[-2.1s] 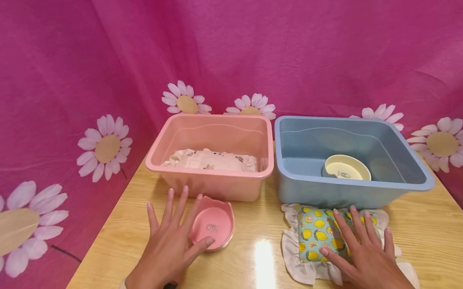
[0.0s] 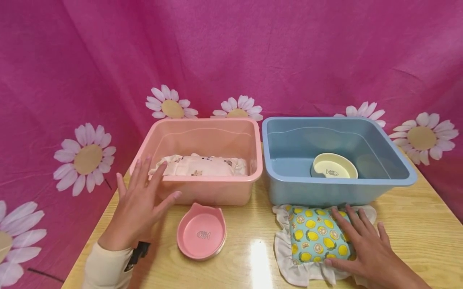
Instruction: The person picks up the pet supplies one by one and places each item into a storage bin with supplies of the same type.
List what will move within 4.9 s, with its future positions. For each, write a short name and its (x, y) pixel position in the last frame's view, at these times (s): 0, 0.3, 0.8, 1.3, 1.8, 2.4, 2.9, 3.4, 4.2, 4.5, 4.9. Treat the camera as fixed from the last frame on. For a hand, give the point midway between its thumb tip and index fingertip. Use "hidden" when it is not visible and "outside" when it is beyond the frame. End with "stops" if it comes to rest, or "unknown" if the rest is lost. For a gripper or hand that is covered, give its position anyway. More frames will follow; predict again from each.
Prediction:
left hand: (178, 177) (175, 172) (168, 168) (165, 168) (165, 173) (160, 175) stops

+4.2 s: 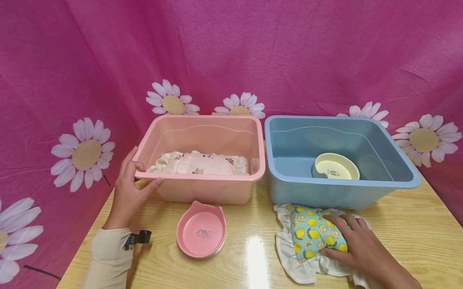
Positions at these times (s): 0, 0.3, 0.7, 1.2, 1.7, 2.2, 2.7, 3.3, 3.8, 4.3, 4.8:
right hand: (322, 229) (322, 230) (322, 231) (322, 231) (322, 232) (321, 233) (321, 234) (324, 235) (322, 237) stops

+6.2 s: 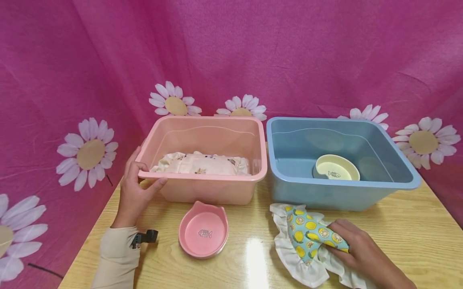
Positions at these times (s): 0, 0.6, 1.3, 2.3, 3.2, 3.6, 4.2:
lemon-print pillow with white ruffle: (321, 234) (322, 232) (319, 231) (310, 226) (307, 224) (306, 222) (302, 219)
right hand: (323, 237) (323, 236) (320, 235) (311, 229) (309, 224) (308, 222) (306, 219)

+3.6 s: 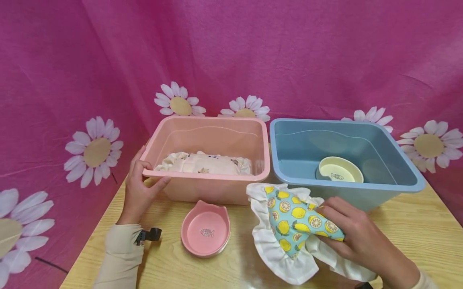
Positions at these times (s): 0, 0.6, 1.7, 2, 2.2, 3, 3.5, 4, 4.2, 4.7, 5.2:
lemon-print pillow with white ruffle: (308, 222) (304, 219) (296, 209) (296, 202) (293, 200) (283, 187) (278, 179) (272, 170) (268, 167) (261, 160) (251, 152)
right hand: (310, 223) (308, 220) (302, 208) (301, 203) (299, 201) (290, 188) (286, 181) (280, 173) (277, 170) (271, 163) (263, 156)

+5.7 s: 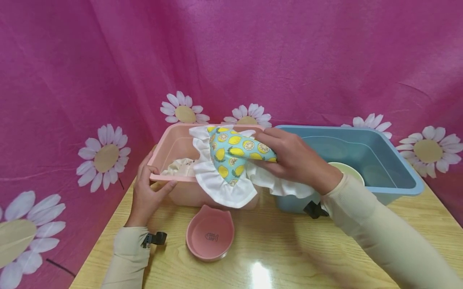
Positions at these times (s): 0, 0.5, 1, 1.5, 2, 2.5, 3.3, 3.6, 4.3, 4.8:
lemon-print pillow with white ruffle: (242, 151) (236, 146) (228, 143) (222, 139) (219, 137) (215, 135) (213, 138) (212, 141) stops
right hand: (254, 153) (246, 148) (237, 145) (233, 142) (228, 139) (226, 136) (223, 139) (220, 141) (221, 143) (218, 140)

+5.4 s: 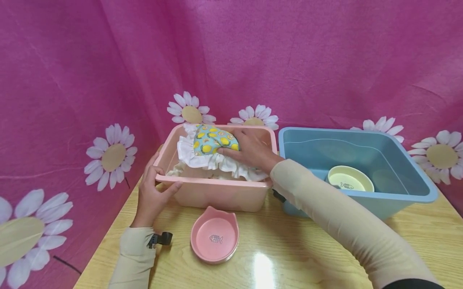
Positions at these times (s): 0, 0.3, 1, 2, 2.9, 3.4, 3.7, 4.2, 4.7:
lemon-print pillow with white ruffle: (218, 142) (218, 142) (217, 155) (218, 149) stops

